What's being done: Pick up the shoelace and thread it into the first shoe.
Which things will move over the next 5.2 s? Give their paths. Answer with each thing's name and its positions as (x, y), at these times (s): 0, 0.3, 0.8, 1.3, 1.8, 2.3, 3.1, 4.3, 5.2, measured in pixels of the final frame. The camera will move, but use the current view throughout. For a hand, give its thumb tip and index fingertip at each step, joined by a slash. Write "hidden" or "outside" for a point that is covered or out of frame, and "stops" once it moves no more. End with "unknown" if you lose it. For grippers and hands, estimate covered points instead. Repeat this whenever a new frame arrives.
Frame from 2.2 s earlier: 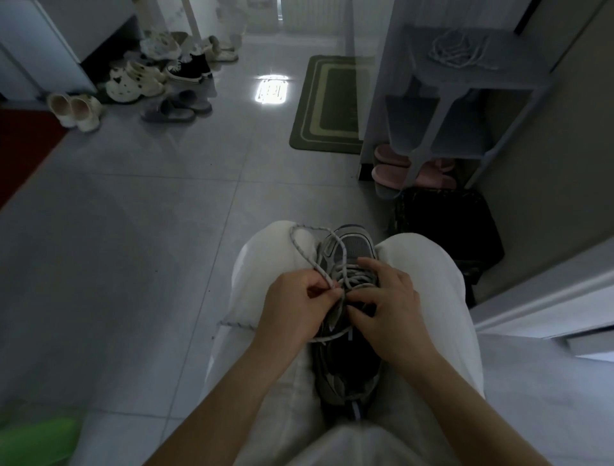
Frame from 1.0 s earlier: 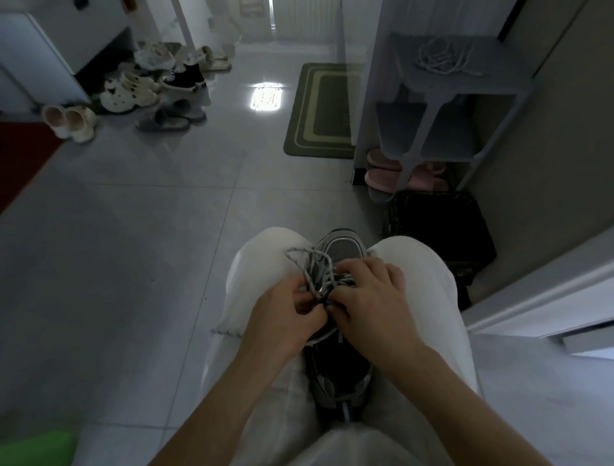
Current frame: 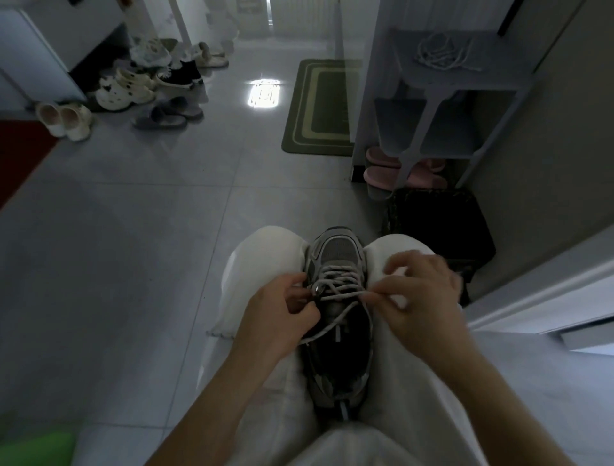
gray sneaker: (338, 322) (342, 324) (345, 323) (345, 323) (345, 323) (345, 323) (350, 317) (343, 320) (355, 328)
gray speckled shoelace: (339, 285) (345, 288) (346, 290) (351, 287) (396, 272) (365, 273) (349, 281) (347, 284) (354, 285)
left hand: (321, 307)/(316, 276) (320, 310)/(329, 296) (333, 309)/(312, 324) (338, 279)/(338, 277) (401, 284)/(420, 300) (369, 282)/(361, 301) (360, 321)/(363, 326) (309, 297)/(297, 308) (352, 321)/(348, 319)
right hand: (362, 294)/(367, 294) (389, 308)/(393, 308) (399, 300)/(398, 308) (433, 254)/(421, 284) (416, 242)/(401, 257) (395, 310)/(405, 315) (373, 306)/(378, 310) (364, 325)/(366, 302) (352, 329)/(372, 309)

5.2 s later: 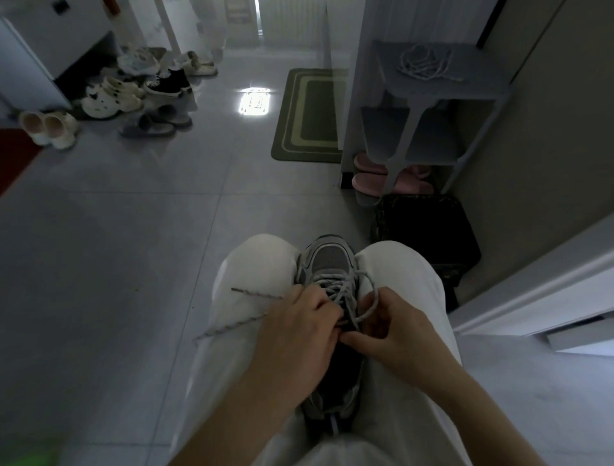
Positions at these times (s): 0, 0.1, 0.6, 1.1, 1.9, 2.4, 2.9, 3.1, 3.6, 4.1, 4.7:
gray sneaker: (341, 336) (342, 337) (328, 328) (324, 338) (324, 338) (324, 338) (315, 337) stops
gray speckled shoelace: (341, 292) (340, 290) (331, 297) (311, 299) (322, 294) (325, 294) (324, 290) stops
left hand: (338, 329)/(335, 327) (338, 322)/(332, 325) (260, 336)/(254, 343) (297, 288)/(296, 290) (279, 293)/(282, 290) (286, 294)/(286, 294) (297, 301)/(296, 300) (299, 308)/(297, 302) (300, 309)/(305, 307) (309, 305)/(310, 305) (311, 309)/(308, 313)
right hand: (339, 338)/(359, 316) (344, 331)/(360, 313) (351, 330)/(359, 317) (303, 304)/(304, 298) (309, 211)/(307, 222) (306, 207)/(307, 194) (321, 325)/(315, 322) (324, 332)/(327, 317) (320, 329)/(314, 317) (318, 326)/(312, 315) (321, 327)/(317, 318)

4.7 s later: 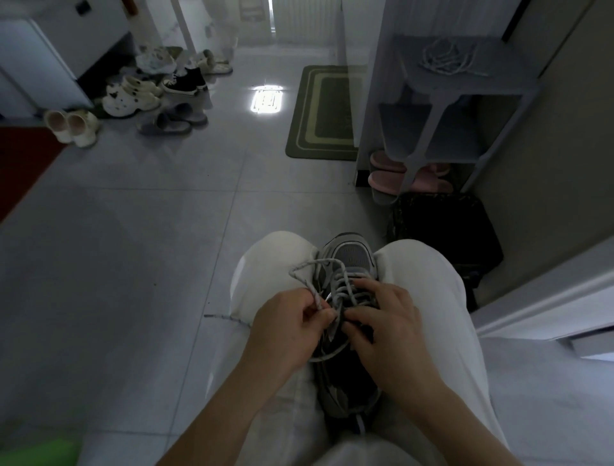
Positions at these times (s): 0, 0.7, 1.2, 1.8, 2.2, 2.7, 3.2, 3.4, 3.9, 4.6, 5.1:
gray sneaker: (342, 331) (347, 335) (356, 336) (347, 332) (351, 335) (350, 336) (353, 336) (354, 335) (362, 336) (359, 327) (357, 320)
gray speckled shoelace: (342, 290) (341, 292) (353, 294) (348, 293) (350, 295) (352, 299) (353, 303) (354, 301) (358, 299) (356, 298) (351, 293)
left hand: (333, 307)/(330, 312) (347, 324)/(335, 307) (346, 323)/(329, 324) (334, 318)/(323, 311) (340, 322)/(333, 310) (342, 325)/(331, 315) (357, 350)/(325, 333) (351, 363)/(333, 320) (357, 340)/(353, 325) (337, 307)/(335, 313) (325, 287)/(326, 294)
right hand: (343, 326)/(339, 317) (349, 325)/(352, 323) (419, 310)/(429, 301) (417, 299)/(412, 295) (355, 313)/(353, 308) (370, 325)/(377, 324) (376, 355)/(411, 361) (359, 350)/(384, 346) (384, 342)/(394, 364) (370, 347)/(364, 339) (373, 297)/(380, 306)

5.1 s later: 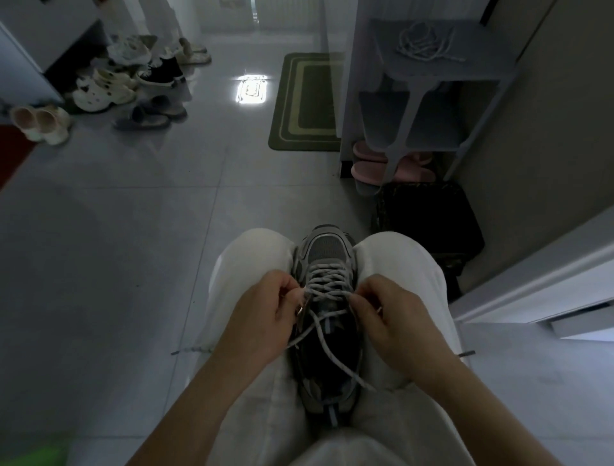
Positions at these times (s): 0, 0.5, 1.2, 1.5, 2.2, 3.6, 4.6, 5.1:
left hand: (300, 286)/(300, 294) (311, 290)/(311, 296) (301, 276)/(306, 285) (313, 276)/(313, 279) (314, 273)/(315, 270) (325, 281)/(313, 272) (324, 294)/(311, 299) (318, 286)/(310, 292)
right hand: (349, 294)/(355, 303) (345, 292)/(348, 295) (355, 277)/(356, 289) (341, 280)/(347, 284) (344, 273)/(353, 275) (332, 287)/(350, 260) (336, 299)/(353, 299) (340, 270)/(357, 290)

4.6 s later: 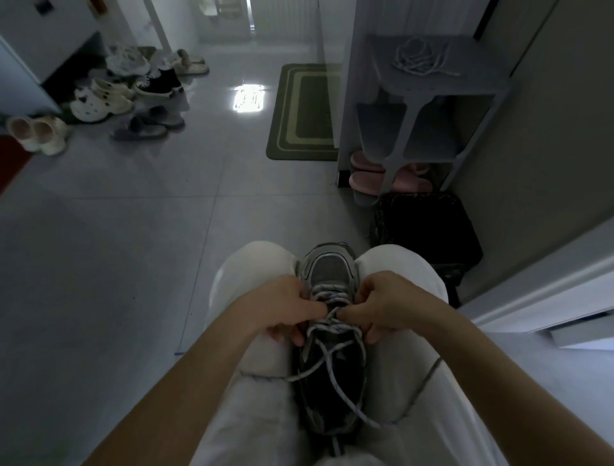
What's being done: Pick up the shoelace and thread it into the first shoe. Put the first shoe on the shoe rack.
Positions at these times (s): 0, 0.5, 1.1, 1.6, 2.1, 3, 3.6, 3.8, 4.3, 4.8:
gray sneaker: (331, 343) (331, 341) (330, 342) (329, 346) (329, 346) (329, 346) (330, 346) (331, 343) (326, 201) (338, 145)
gray speckled shoelace: (331, 317) (332, 312) (330, 312) (330, 311) (331, 329) (330, 321) (332, 318) (331, 313) (328, 175) (350, 126)
left hand: (324, 309)/(312, 314) (319, 302)/(311, 308) (314, 300)/(309, 308) (283, 323)/(275, 353) (325, 382)/(327, 384) (329, 394)/(327, 385) (320, 366)/(309, 353) (313, 355)/(305, 347) (319, 234)/(320, 249) (315, 154)/(317, 153)
right hand: (337, 315)/(355, 315) (340, 285)/(359, 305) (337, 290)/(350, 298) (360, 362)/(391, 367) (390, 405)/(385, 388) (329, 422)/(333, 423) (349, 348)/(369, 344) (341, 350)/(357, 347) (344, 209)/(355, 225) (372, 194)/(375, 194)

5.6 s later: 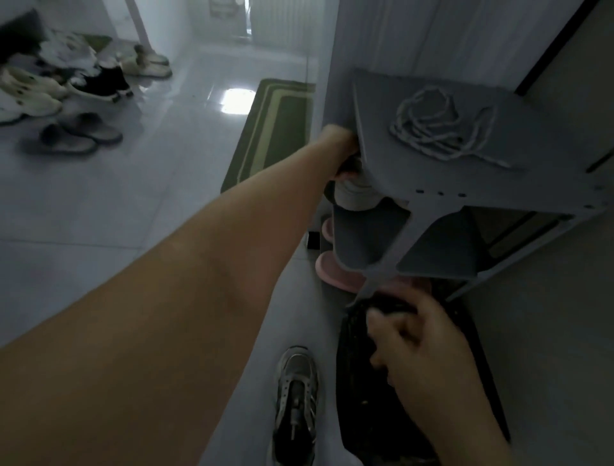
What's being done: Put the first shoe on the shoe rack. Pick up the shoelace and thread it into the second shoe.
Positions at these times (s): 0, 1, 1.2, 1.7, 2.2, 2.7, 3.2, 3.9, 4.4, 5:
gray sneaker: (357, 188) (371, 166) (370, 163) (375, 164) (370, 182) stops
gray sneaker without lace: (296, 413) (296, 413) (296, 413) (296, 413) (296, 413) (296, 413) (292, 396) (235, 389) (252, 388) (264, 382)
bundled gray shoelace: (443, 125) (443, 125) (443, 125) (443, 125) (443, 125) (443, 125) (443, 125) (443, 125) (443, 125) (432, 142)
left hand: (349, 136)/(354, 148) (232, 179)/(276, 213) (150, 223)/(223, 254) (194, 376)/(202, 340) (216, 353)/(214, 327) (178, 356)/(178, 316) (195, 365)/(193, 330) outside outside/(178, 435) (197, 441)/(200, 386)
right hand: (363, 308)/(380, 278) (337, 169)/(387, 156) (344, 163)/(392, 154) (349, 152)/(401, 155) (310, 220)/(339, 165) outside/(294, 443) (281, 441)/(283, 446) outside (407, 165)/(433, 150) (433, 157)/(440, 178)

